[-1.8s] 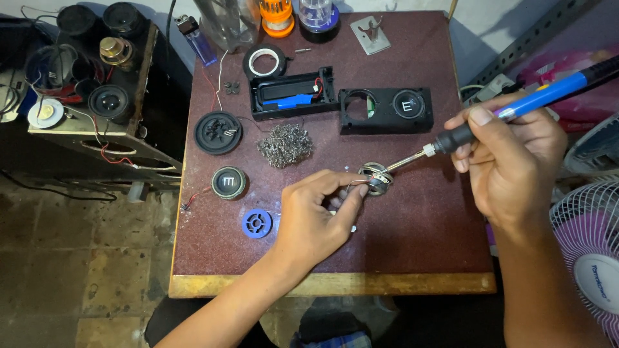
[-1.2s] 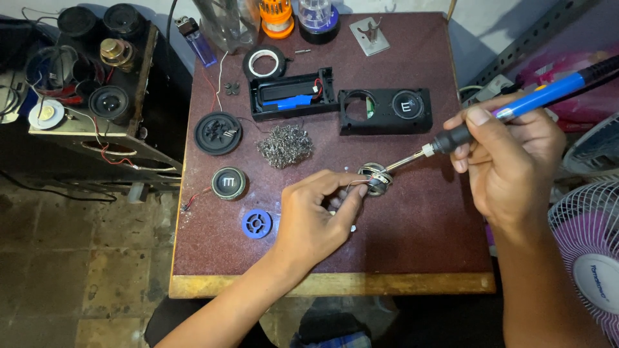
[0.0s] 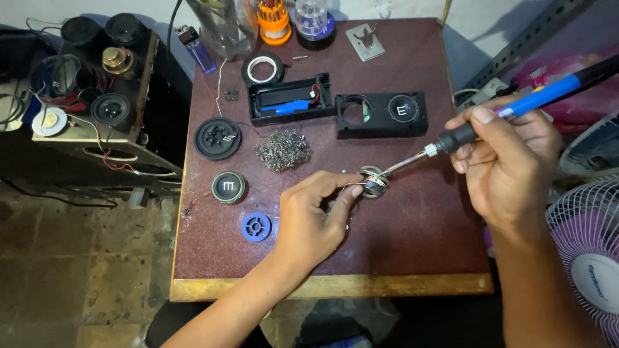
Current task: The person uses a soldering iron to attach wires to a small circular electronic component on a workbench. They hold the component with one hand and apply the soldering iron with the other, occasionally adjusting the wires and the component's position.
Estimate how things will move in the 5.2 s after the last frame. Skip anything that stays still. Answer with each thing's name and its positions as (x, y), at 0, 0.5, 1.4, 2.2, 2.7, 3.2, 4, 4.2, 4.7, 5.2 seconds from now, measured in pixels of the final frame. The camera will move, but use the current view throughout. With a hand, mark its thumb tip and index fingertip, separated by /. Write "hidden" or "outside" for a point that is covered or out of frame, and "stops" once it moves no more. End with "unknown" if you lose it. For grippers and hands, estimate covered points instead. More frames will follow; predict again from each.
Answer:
blue and black soldering iron: (503, 114) (504, 118) (508, 123) (507, 119) (506, 115) (518, 119) (418, 195) (417, 195) (416, 191) (525, 120)
short piece of solder wire: (354, 184) (357, 181) (299, 151) (298, 163) stops
left hand: (356, 187)/(364, 181) (356, 190)/(361, 187) (304, 162)/(297, 145) (363, 201)/(362, 186) (356, 188)/(360, 187) (358, 192)/(362, 192) (363, 185)/(368, 180) (364, 187)/(370, 185) (368, 189)/(369, 186) (358, 190)/(360, 188)
right hand: (478, 114)/(472, 120) (479, 115)/(472, 122) (491, 112)/(492, 123) (498, 105)/(488, 109) (493, 104)/(482, 115) (505, 115)/(502, 104) (381, 180)/(381, 171) (383, 179)/(381, 177) (388, 176)/(385, 175) (534, 108)/(511, 110)

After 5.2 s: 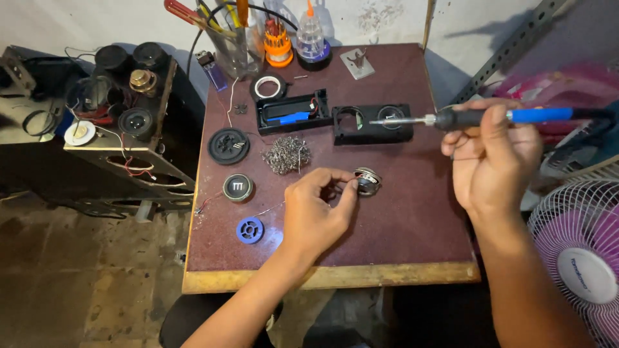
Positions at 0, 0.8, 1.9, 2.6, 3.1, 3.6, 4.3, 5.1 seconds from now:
blue and black soldering iron: (488, 118) (487, 118) (470, 217) (458, 223) (457, 225) (451, 230) (458, 230) (457, 229)
right hand: (493, 107)/(477, 111) (490, 105)/(472, 112) (452, 212)/(450, 204) (440, 218)/(440, 208) (437, 219)/(438, 208) (429, 222)/(434, 216) (438, 221)/(440, 215) (437, 221)/(438, 216)

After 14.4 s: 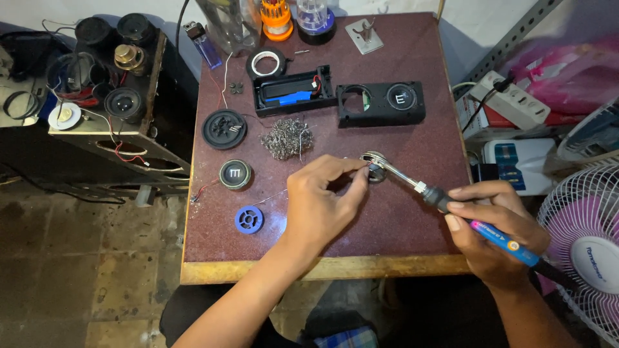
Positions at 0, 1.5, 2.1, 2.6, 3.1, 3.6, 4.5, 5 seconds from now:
blue and black soldering iron: (471, 222) (465, 226) (497, 208) (541, 141) (518, 94) (498, 110) (521, 111) (521, 109)
left hand: (363, 171)/(368, 167) (363, 170)/(369, 168) (363, 171)/(368, 167) (362, 173)/(366, 169) (362, 172)/(366, 170) (363, 171)/(365, 168) (365, 171)/(375, 154) (366, 171)/(373, 156)
right hand: (446, 208)/(451, 208) (437, 210)/(444, 213) (476, 205)/(482, 197) (564, 131)/(527, 133) (537, 77)/(499, 85) (491, 96)/(472, 111) (518, 95)/(501, 107) (516, 94)/(504, 106)

